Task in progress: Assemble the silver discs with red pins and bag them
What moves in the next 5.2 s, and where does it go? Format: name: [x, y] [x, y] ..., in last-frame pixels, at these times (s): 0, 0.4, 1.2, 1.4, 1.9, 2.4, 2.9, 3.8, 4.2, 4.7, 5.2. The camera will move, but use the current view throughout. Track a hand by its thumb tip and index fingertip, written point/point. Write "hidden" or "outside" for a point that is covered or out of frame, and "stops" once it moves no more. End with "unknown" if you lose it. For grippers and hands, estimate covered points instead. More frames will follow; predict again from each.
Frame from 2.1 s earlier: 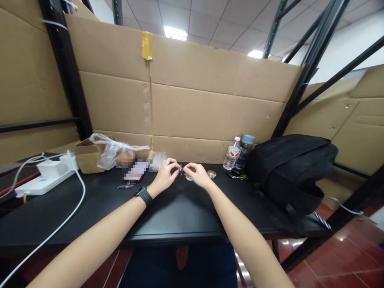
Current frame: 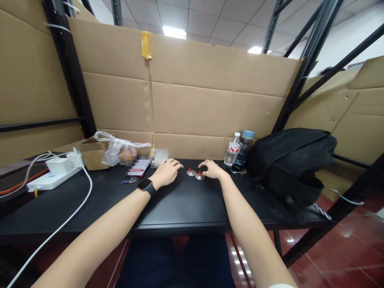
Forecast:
silver disc: [200, 177] [200, 177] [200, 177] [208, 175] [205, 174] [210, 175] [204, 160] [206, 162] [210, 167] hidden hidden
small clear plastic bag: hidden [159, 158] [160, 157] [173, 158] [179, 160] [184, 163] [190, 165] [189, 165] [189, 167] stops
left hand: [174, 170]/[182, 167] [156, 162]/[158, 160] [154, 156]/[154, 156] [169, 154]/[170, 151] [188, 166]/[193, 166] [191, 169]/[191, 171] [188, 164]/[188, 166] [184, 169]/[187, 168] [188, 176]/[194, 177] [186, 178]/[198, 179] [184, 179]/[198, 180]
right hand: [204, 174]/[199, 168] [203, 172]/[200, 168] [202, 171]/[199, 167] [199, 175]/[195, 170] [201, 176]/[199, 175] [205, 177]/[203, 177] [198, 161]/[198, 162] [194, 166]/[194, 160] [200, 173]/[201, 169] [200, 180]/[201, 175] [199, 178]/[197, 174]

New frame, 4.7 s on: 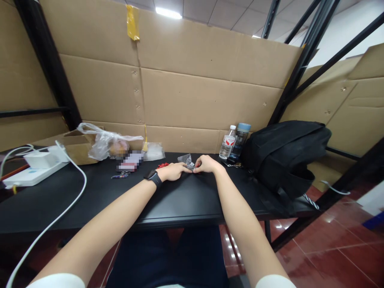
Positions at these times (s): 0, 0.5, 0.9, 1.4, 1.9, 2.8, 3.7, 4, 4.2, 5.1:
small clear plastic bag: [187, 162] [186, 162] [185, 162] [188, 165] [190, 164] [188, 167] stops
left hand: [180, 172]/[192, 173] [178, 173]/[192, 173] [178, 174]/[192, 173] [176, 171]/[187, 174] [185, 165]/[184, 167] [181, 167]/[185, 168] [184, 170]/[180, 170] [183, 169]/[180, 170] [167, 157]/[170, 156] [152, 150]/[153, 149]
right hand: [195, 173]/[196, 169] [194, 172]/[192, 168] [188, 166]/[192, 161] [191, 163]/[192, 158] [195, 166]/[193, 163] [194, 170]/[191, 168] [195, 171]/[192, 166] [193, 172]/[191, 166] [195, 166]/[195, 162] [205, 160]/[206, 158]

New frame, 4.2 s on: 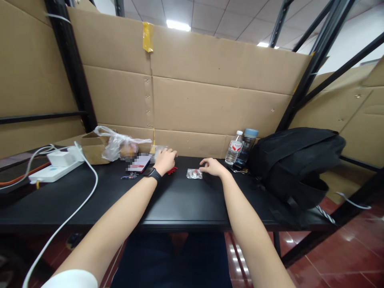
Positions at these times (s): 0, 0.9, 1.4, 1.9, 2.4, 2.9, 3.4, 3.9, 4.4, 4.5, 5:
silver disc: hidden [212, 168] hidden hidden hidden [208, 169] [202, 173] stops
small clear plastic bag: [194, 174] [194, 174] [194, 174] [195, 169] [194, 160] [194, 159] [193, 158] [193, 160] [210, 160] [214, 161] [214, 161]
small clear plastic bag: hidden [165, 156] [186, 164] [184, 174] [190, 172] [187, 176] stops
left hand: [174, 161]/[176, 159] [160, 153]/[160, 152] [183, 162]/[186, 163] [181, 169]/[185, 171] [184, 173]/[190, 169] [187, 175]/[190, 170] [181, 176]/[190, 178] [178, 171]/[188, 172] [172, 166]/[173, 167] [175, 166]/[174, 167] [175, 168]/[176, 170]
right hand: [201, 170]/[200, 167] [211, 165]/[211, 163] [202, 173]/[200, 168] [198, 173]/[199, 170] [205, 166]/[203, 164] [209, 174]/[206, 166] [195, 159]/[194, 159] [195, 158]/[194, 158] [205, 166]/[206, 161] [203, 173]/[202, 165] [203, 177]/[201, 171]

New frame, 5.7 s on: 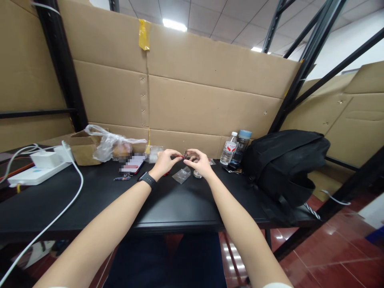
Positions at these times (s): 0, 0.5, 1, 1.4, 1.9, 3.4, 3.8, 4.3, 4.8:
silver disc: [187, 157] [185, 159] [185, 159] [186, 162] [195, 182] stops
silver disc: hidden hidden hidden hidden hidden [197, 170] [187, 158] stops
red pin: [182, 157] [182, 158] [184, 158] [185, 163] [195, 178] [195, 182] stops
left hand: [182, 158]/[182, 158] [182, 157]/[183, 158] [182, 156]/[184, 157] [187, 167]/[188, 163] [164, 164]/[168, 165] [176, 160]/[176, 160] [182, 156]/[182, 157] stops
right hand: [185, 162]/[187, 152] [183, 162]/[185, 158] [187, 159]/[187, 162] [188, 160]/[188, 162] [197, 175]/[197, 176] [197, 172]/[196, 167] [186, 164]/[187, 155] [184, 161]/[186, 154] [186, 159]/[187, 160]

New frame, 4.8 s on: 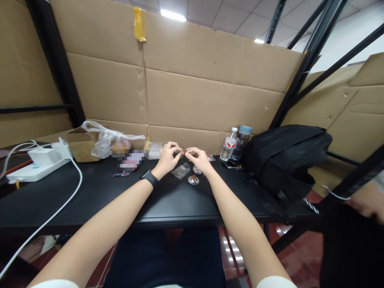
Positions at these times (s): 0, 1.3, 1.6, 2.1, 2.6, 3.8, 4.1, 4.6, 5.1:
silver disc: [193, 180] [193, 180] [193, 180] [193, 180] [193, 180] [187, 155] [199, 152] [200, 161] [197, 174]
small clear plastic bag: [181, 171] [181, 171] [181, 171] [181, 171] [181, 171] [181, 171] [185, 169] [192, 177] [187, 173]
red pin: [182, 152] [185, 162] [181, 157] [181, 158] [181, 156] hidden hidden hidden hidden
left hand: [182, 153]/[182, 154] [186, 162]/[186, 162] [183, 157]/[184, 158] [182, 158]/[183, 160] [181, 156]/[182, 158] [184, 155]/[183, 159] [184, 176]/[180, 174] [184, 191]/[192, 184] [179, 189]/[188, 185]
right hand: [185, 155]/[186, 156] [187, 159]/[187, 160] [200, 155]/[198, 154] [211, 164]/[209, 160] [195, 182]/[194, 179] [183, 161]/[184, 151] [193, 157]/[195, 148] [197, 171]/[195, 163] [196, 186]/[198, 181]

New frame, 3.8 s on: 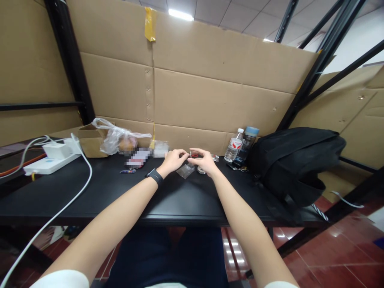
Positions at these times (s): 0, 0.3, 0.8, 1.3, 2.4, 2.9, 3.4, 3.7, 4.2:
silver disc: [192, 154] [204, 152] [205, 161] [202, 173] hidden hidden hidden hidden hidden
small clear plastic bag: [185, 170] [190, 168] [197, 177] [192, 172] [191, 172] [190, 167] [188, 167] [188, 168] [189, 161]
left hand: [189, 154]/[188, 158] [189, 175]/[185, 173] [188, 190]/[197, 183] [184, 188]/[192, 184] [180, 184]/[191, 174] [184, 167]/[183, 167] [181, 167]/[185, 166] [180, 173]/[184, 170] [183, 161]/[183, 162]
right hand: [189, 160]/[190, 150] [198, 156]/[200, 148] [202, 170]/[200, 162] [200, 186]/[203, 180] [192, 167]/[191, 162] [196, 169]/[196, 169] [196, 168]/[190, 166] [194, 173]/[189, 168] [192, 160]/[193, 158]

